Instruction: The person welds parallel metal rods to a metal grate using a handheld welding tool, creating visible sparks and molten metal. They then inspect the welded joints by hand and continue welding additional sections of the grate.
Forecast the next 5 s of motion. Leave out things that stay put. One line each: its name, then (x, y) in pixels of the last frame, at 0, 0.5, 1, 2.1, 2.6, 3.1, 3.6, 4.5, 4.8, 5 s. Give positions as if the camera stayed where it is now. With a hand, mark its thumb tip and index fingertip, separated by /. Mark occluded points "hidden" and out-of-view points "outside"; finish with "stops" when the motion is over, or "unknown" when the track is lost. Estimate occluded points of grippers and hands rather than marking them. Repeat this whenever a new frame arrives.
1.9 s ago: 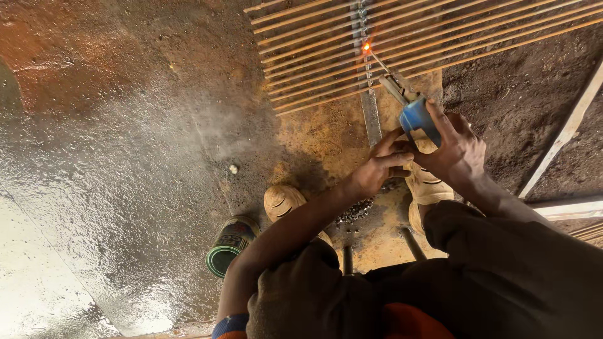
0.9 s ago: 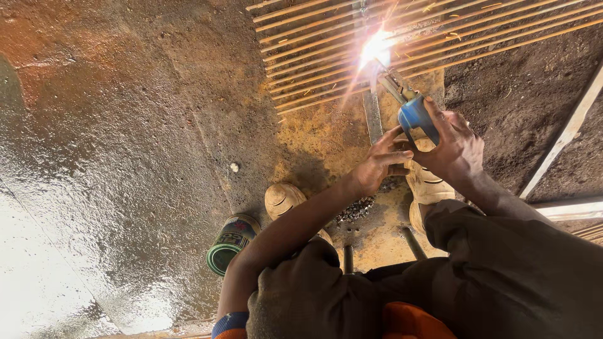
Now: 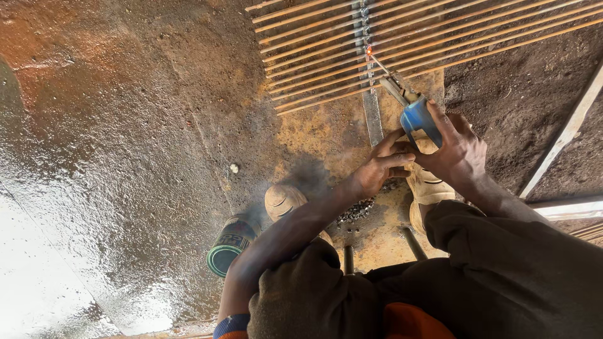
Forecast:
left hand: (410, 157)/(407, 127) (410, 157)/(405, 129) (405, 161)/(406, 134) (390, 179)/(398, 164) (411, 164)/(410, 135) stops

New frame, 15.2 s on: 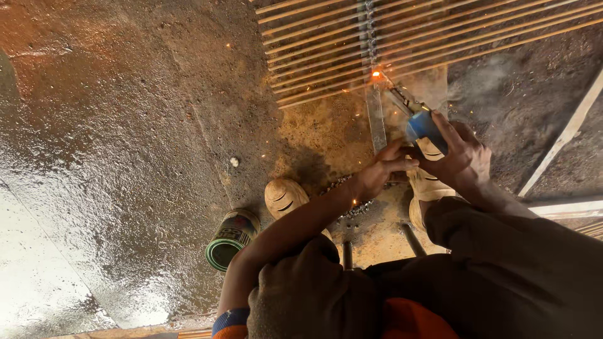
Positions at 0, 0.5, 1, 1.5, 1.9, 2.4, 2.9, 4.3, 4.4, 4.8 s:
blue welding electrode holder: (424, 128) (419, 127) (418, 127) (415, 130) (421, 130) (418, 130) (416, 133) (498, 196) (529, 203) (504, 180)
left hand: (415, 161)/(416, 137) (415, 162)/(414, 136) (414, 161)/(412, 138) (413, 164)/(412, 141) (416, 166)/(416, 140) (410, 167)/(413, 143) (389, 178)/(417, 169) (355, 225)/(366, 214) (341, 212)/(349, 206) (271, 207)/(284, 183)
right hand: (411, 153)/(436, 112) (413, 157)/(431, 112) (413, 158)/(431, 112) (410, 159)/(429, 114) (413, 160)/(433, 116) (413, 160)/(430, 116) (410, 160)/(426, 119) (475, 215)/(497, 192) (487, 216)/(507, 199) (494, 187)/(497, 183)

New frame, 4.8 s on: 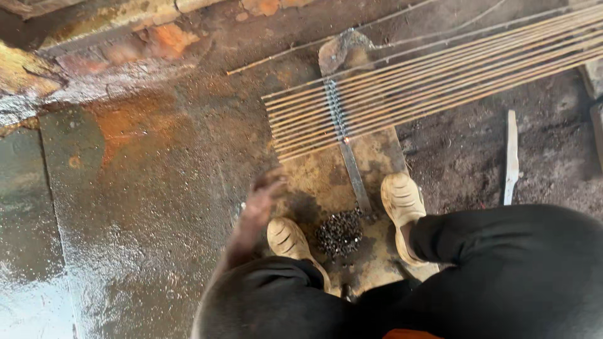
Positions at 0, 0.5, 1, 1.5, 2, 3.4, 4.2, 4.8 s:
blue welding electrode holder: (497, 186) (476, 165) (476, 155) (492, 151) stops
grate of parallel rusty metal rods: (419, 83) (419, 83) (419, 83) (456, 23) (459, 22) (429, 29) (396, 42) (395, 43)
left hand: (266, 193)/(280, 171) (230, 143)/(217, 124) (277, 103)/(265, 82) (297, 56)/(269, 45) (280, 44)/(279, 52) (227, 57)/(232, 57) (194, 70)/(198, 77) (195, 68)/(196, 77)
right hand: (487, 192)/(491, 190) (473, 156)/(470, 157) (482, 149)/(475, 149) (495, 164)/(495, 161) (493, 174)/(501, 168) (506, 175)/(515, 177) (498, 178)/(509, 176) (497, 178)/(508, 177)

